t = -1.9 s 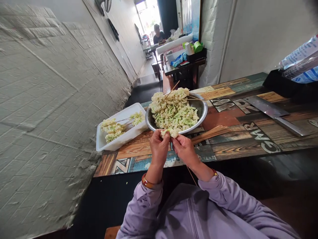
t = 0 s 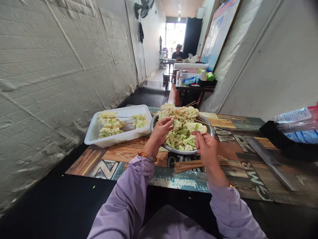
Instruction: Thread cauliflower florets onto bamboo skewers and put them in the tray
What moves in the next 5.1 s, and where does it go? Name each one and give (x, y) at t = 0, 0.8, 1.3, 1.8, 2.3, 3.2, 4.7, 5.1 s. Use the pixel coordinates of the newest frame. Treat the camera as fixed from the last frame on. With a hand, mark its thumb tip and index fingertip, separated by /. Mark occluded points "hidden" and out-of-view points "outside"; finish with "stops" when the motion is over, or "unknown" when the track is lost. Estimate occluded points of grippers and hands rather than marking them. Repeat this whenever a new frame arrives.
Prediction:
bamboo skewer with cauliflower florets: (198, 129) (182, 132) (179, 135) (178, 134) (179, 135) (179, 134) (176, 133) (174, 131)
small pale cauliflower floret: (191, 126) (174, 131) (172, 134) (173, 133) (173, 133) (175, 134) hidden hidden
green-stemmed cauliflower floret: (173, 121) (172, 117) (169, 119) (170, 121) (162, 127) (163, 128) (171, 125) (169, 122)
left hand: (175, 121)/(174, 120) (171, 120)/(168, 119) (168, 122)/(166, 121) (168, 123)/(167, 122) (168, 124)/(167, 123) (169, 127)/(170, 127) (170, 127)/(171, 132) (168, 123)/(166, 131)
right hand: (196, 132)/(192, 135) (179, 136)/(177, 140) (176, 138)/(178, 148) (176, 137)/(178, 146) (177, 138)/(181, 147) (179, 138)/(180, 145) (174, 137)/(176, 146) (174, 137)/(172, 140)

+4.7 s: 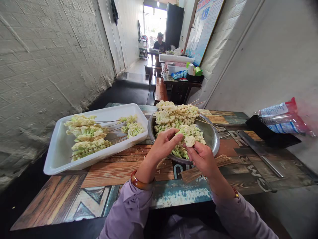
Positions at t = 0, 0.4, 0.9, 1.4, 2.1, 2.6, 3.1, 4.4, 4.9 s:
bamboo skewer with cauliflower florets: (189, 141) (185, 139) (181, 135) (181, 134) (182, 136) (184, 139) (184, 139) (181, 137) (182, 137)
green-stemmed cauliflower floret: (182, 132) (179, 129) (174, 125) (174, 123) (175, 125) (179, 128) (179, 127) (175, 126) (176, 127)
left hand: (183, 135)/(182, 141) (179, 130)/(175, 139) (172, 126)/(171, 134) (172, 125)/(171, 134) (172, 126)/(171, 135) (176, 130)/(175, 137) (176, 128)/(174, 137) (173, 126)/(170, 137) (173, 127)/(171, 138)
right hand: (186, 146)/(188, 156) (186, 146)/(182, 149) (198, 139)/(192, 145) (194, 144)/(191, 148) (186, 149)/(186, 151) (186, 149)/(187, 155) (190, 150)/(190, 156) (187, 176)/(181, 175) (186, 150)/(187, 153)

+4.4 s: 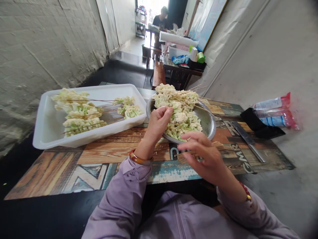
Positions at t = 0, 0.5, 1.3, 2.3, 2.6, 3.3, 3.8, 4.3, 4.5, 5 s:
bamboo skewer with cauliflower florets: (181, 119) (182, 119) (181, 120) (182, 120) (184, 121) (204, 119) (208, 117) (211, 117) (211, 118) (210, 124)
green-stemmed cauliflower floret: (176, 107) (177, 108) (178, 109) (178, 108) (180, 109) (204, 107) (207, 106) (211, 107) (210, 108) (209, 112)
cauliflower floret with long green stem: hidden hidden hidden hidden hidden hidden hidden hidden (186, 116) (182, 129)
left hand: (174, 107)/(170, 119) (174, 109)/(170, 119) (175, 109)/(169, 119) (174, 108)/(171, 118) (177, 110)/(173, 119) (174, 110)/(174, 109) (183, 128)/(184, 124) (186, 124)/(181, 127) (190, 117)/(185, 116) (188, 121)/(179, 120)
right hand: (186, 154)/(180, 153) (184, 132)/(185, 135) (204, 146)/(204, 157) (186, 135)/(177, 127) (185, 131)/(178, 129) (202, 126)/(196, 126) (207, 124)/(198, 124) (211, 125)/(201, 125) (212, 126)/(202, 126) (211, 133)/(200, 131)

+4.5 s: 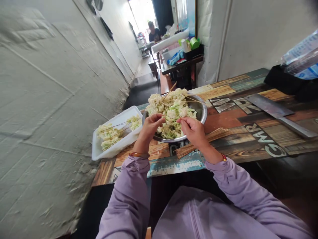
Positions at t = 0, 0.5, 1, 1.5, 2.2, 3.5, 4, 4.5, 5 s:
bamboo skewer with cauliflower florets: (181, 114) (179, 119) (172, 135) (162, 154) (161, 153) (169, 150) stops
green-stemmed cauliflower floret: (176, 106) (174, 110) (165, 126) (155, 145) (156, 145) (161, 141) (162, 142) (163, 141) (164, 141)
cauliflower floret with long green stem: (163, 118) (151, 133) (145, 137) (141, 143) (143, 149) (147, 145) (149, 143) stops
left hand: (166, 119)/(165, 118) (149, 126)/(149, 126) (142, 135)/(144, 132) (138, 146)/(141, 146) (138, 145)/(144, 146) (148, 148)/(147, 140) (148, 146)/(148, 139) (149, 147)/(148, 139) (151, 147)/(152, 139)
right hand: (181, 121)/(176, 123) (180, 127)/(176, 128) (174, 144)/(170, 144) (166, 164)/(162, 165) (164, 162)/(162, 164) (173, 160)/(169, 161) stops

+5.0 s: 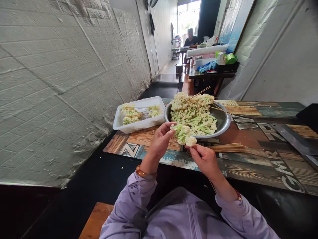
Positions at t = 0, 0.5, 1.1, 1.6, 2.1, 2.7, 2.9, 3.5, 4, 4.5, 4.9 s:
cauliflower floret with long green stem: (176, 128) (178, 127) (178, 128) (178, 127) (179, 128) (179, 128) (179, 129) (181, 132) (181, 133) (181, 133) (178, 129)
left hand: (176, 130)/(177, 125) (180, 130)/(179, 125) (182, 131)/(179, 124) (184, 132)/(181, 125) (188, 131)/(182, 124) (187, 134)/(182, 126) (187, 135)/(182, 127) (189, 137)/(182, 128) (190, 137)/(183, 129) (189, 136)/(181, 127) (186, 134)/(178, 126)

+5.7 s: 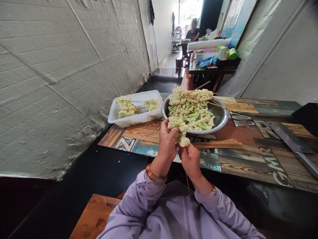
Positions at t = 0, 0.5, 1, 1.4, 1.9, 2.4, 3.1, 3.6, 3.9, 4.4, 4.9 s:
bamboo skewer with cauliflower florets: (184, 141) (184, 140) (186, 142) (188, 142) (189, 144) (189, 145) (186, 140) (182, 136) (184, 138) (182, 139) (179, 131)
cauliflower floret with long green stem: (174, 123) (175, 124) (176, 125) (178, 127) (180, 129) (181, 130) (176, 128) (171, 124) (173, 125) (171, 126) (168, 120)
left hand: (180, 127)/(172, 119) (176, 123)/(175, 119) (177, 124)/(178, 125) (179, 126)/(179, 127) (181, 127)/(180, 131) (183, 128)/(181, 133) (181, 128)/(180, 128) (175, 123)/(174, 125) (178, 124)/(175, 127) (178, 126)/(174, 129) (163, 116)/(172, 115)
right hand: (181, 145)/(178, 150) (182, 145)/(178, 148) (184, 148)/(179, 151) (185, 148)/(182, 152) (188, 149)/(183, 152) (186, 149)/(181, 153) (184, 146)/(180, 151) (183, 146)/(178, 149) (183, 147)/(179, 151) (182, 148)/(178, 154) (180, 141)/(175, 145)

